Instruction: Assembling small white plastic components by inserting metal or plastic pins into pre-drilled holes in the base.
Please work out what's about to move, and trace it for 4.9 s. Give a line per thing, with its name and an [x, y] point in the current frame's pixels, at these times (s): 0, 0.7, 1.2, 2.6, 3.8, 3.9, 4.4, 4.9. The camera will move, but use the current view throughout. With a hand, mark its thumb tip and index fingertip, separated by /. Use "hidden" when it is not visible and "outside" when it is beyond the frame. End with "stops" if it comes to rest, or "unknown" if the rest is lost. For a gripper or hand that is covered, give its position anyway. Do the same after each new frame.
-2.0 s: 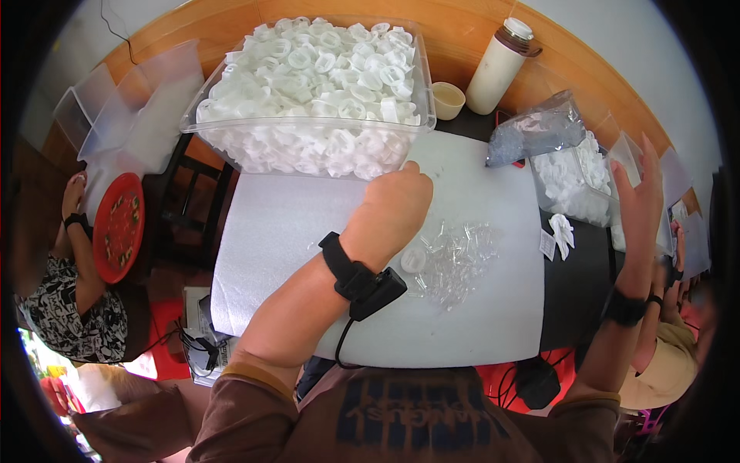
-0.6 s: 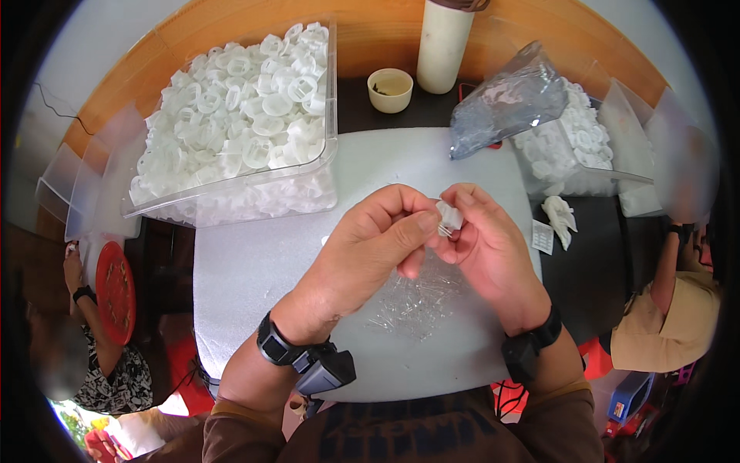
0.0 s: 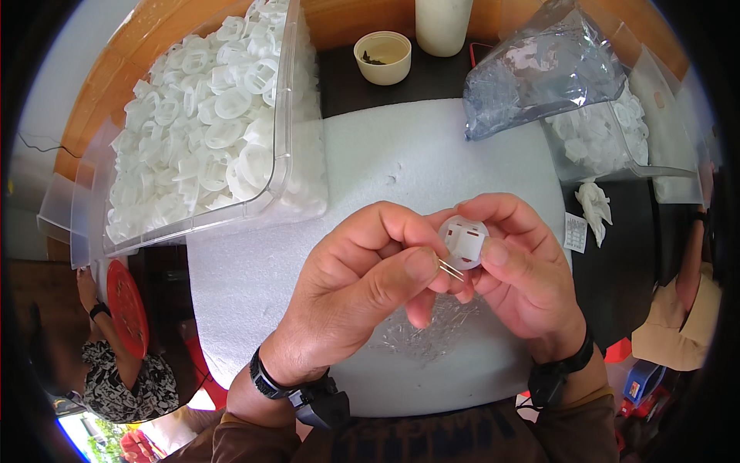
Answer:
round white plastic base: [464, 242] [481, 275] [482, 284] [482, 286] [476, 272] stops
two-legged metal pin: [450, 270] [463, 291] [463, 300] [463, 311] hidden hidden [458, 290] [459, 287]
left hand: [426, 249]/[434, 253] [450, 294]/[450, 268] [437, 305]/[447, 283] [424, 312]/[452, 305] [423, 303]/[453, 294] [424, 296]/[448, 290] [432, 297]/[448, 285] [435, 297]/[443, 286]
right hand: [496, 241]/[459, 202] [519, 252]/[447, 245] [519, 254]/[443, 257] [512, 256]/[440, 264] [503, 261]/[454, 244] [498, 252]/[447, 247] [506, 248]/[451, 250] [510, 249]/[454, 248]

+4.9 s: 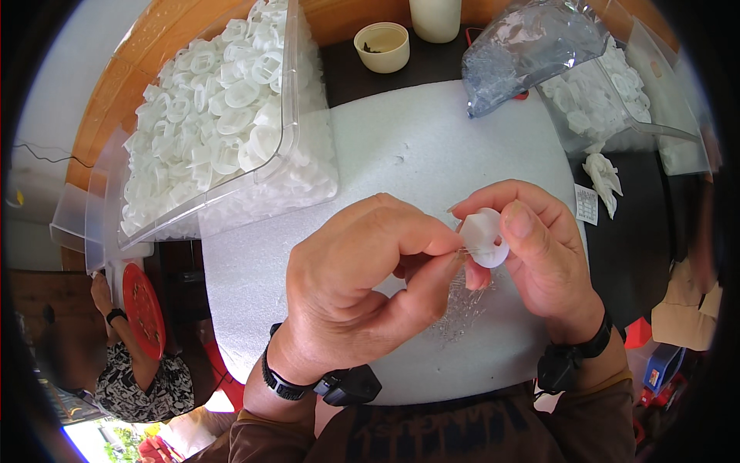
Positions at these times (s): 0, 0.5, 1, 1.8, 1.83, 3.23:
left hand: [442, 263]/[449, 249] [426, 254]/[436, 236] [441, 261]/[445, 247] [443, 264]/[453, 247] [444, 265]/[452, 248] [448, 268]/[449, 244]
right hand: [513, 206]/[459, 214] [492, 274]/[452, 194] [507, 265]/[455, 200] [521, 262]/[461, 195] [521, 264]/[463, 195] [496, 290]/[474, 191]

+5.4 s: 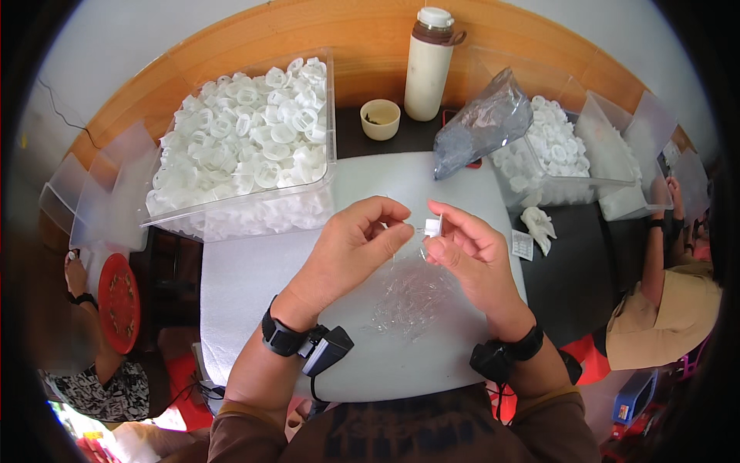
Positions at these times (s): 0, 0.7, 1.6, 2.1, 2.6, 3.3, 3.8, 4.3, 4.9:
round white plastic base: [434, 227] hidden [375, 237] [435, 215] [435, 216] [439, 244] [439, 243] [440, 241] [442, 238]
left hand: [406, 228]/[404, 220] [327, 222]/[330, 213] [325, 215]/[324, 213] [367, 230]/[363, 224] [368, 241]/[369, 234] [398, 247]/[393, 221] [407, 244]/[395, 225] [404, 250]/[396, 227] [407, 247]/[402, 225]
right hand: [433, 247]/[429, 205] [407, 246]/[402, 216] [354, 241]/[347, 227] [447, 203]/[430, 201] [449, 212]/[429, 196] [460, 247]/[429, 220] [464, 251]/[427, 219] [464, 245]/[425, 217] [465, 239]/[422, 214]

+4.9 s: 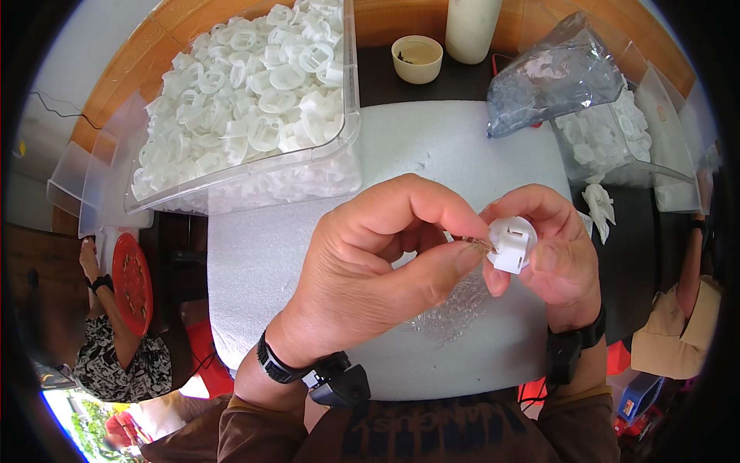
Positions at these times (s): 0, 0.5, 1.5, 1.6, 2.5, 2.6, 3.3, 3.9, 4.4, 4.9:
left hand: [465, 257]/[462, 227] [469, 269]/[481, 239] [458, 252]/[470, 236] [464, 259]/[477, 243] [459, 264]/[474, 242] [454, 258]/[476, 244] [452, 249]/[464, 229] [449, 264]/[475, 239] [455, 261]/[481, 244] [458, 262]/[478, 235]
right hand: [545, 254]/[485, 202] [540, 275]/[491, 222] [542, 267]/[490, 212] [542, 265]/[490, 210] [534, 268]/[494, 206] [528, 269]/[499, 202] [510, 276]/[505, 198] [528, 279]/[502, 195] [528, 265]/[501, 189] [550, 247]/[490, 195]

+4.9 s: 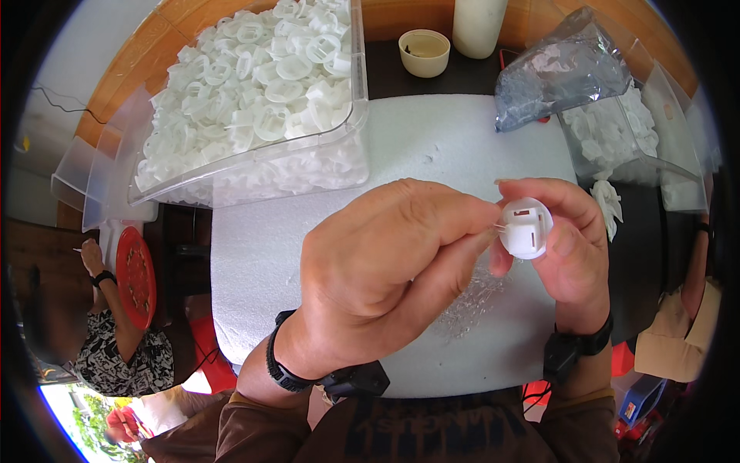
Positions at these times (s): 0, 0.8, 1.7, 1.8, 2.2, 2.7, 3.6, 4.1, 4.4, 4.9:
round white plastic base: [525, 228] [526, 222] [529, 232] [528, 227] [529, 225] [511, 239] [503, 241] [499, 247] [500, 281] [581, 343]
two-legged metal pin: [501, 228] [507, 226] [517, 245] [515, 244] [505, 239] [490, 241] [474, 234] hidden hidden hidden
left hand: [469, 248]/[490, 218] [462, 257]/[500, 236] [477, 279]/[514, 263] [481, 276]/[517, 255] [479, 260]/[490, 235] [477, 248]/[480, 238] [463, 229]/[461, 224] [460, 231]/[459, 214] [464, 251]/[478, 232] [489, 247]/[500, 236]
right hand: [563, 233]/[500, 181] [546, 271]/[537, 192] [547, 276]/[553, 250] [544, 271]/[551, 245] [543, 271]/[542, 205] [514, 287]/[519, 220] [491, 277]/[503, 210] [483, 279]/[498, 215] [485, 306]/[499, 253] [551, 352]/[619, 309]

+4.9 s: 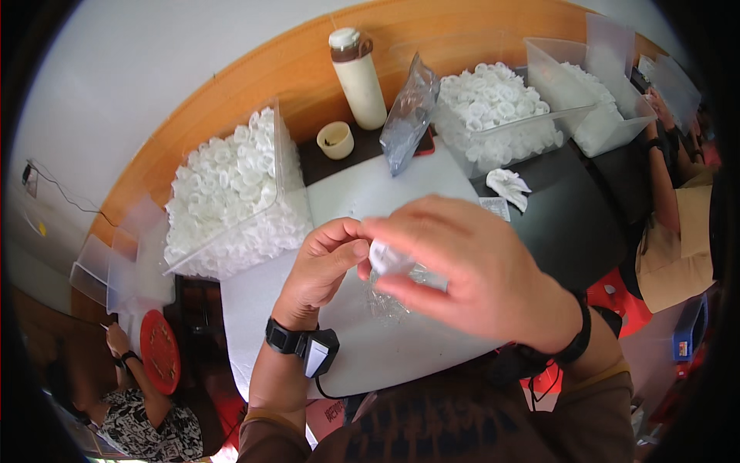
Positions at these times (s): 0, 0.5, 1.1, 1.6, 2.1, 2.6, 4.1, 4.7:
round white plastic base: hidden hidden hidden hidden [492, 112] [493, 102] [471, 265] [453, 341]
left hand: [364, 243]/[374, 236] [360, 290]/[363, 288] [325, 334]/[324, 329] [323, 343]/[321, 341] [318, 347]/[316, 346] [321, 341]/[319, 339] [328, 324]/[326, 323] [332, 321]/[330, 320]
right hand: [394, 277]/[370, 223] [460, 136]/[457, 85] [403, 304]/[386, 254] [497, 154]/[486, 130] [495, 121]/[478, 107] [495, 106]/[490, 99] [492, 255]/[459, 237] [454, 354]/[446, 366]

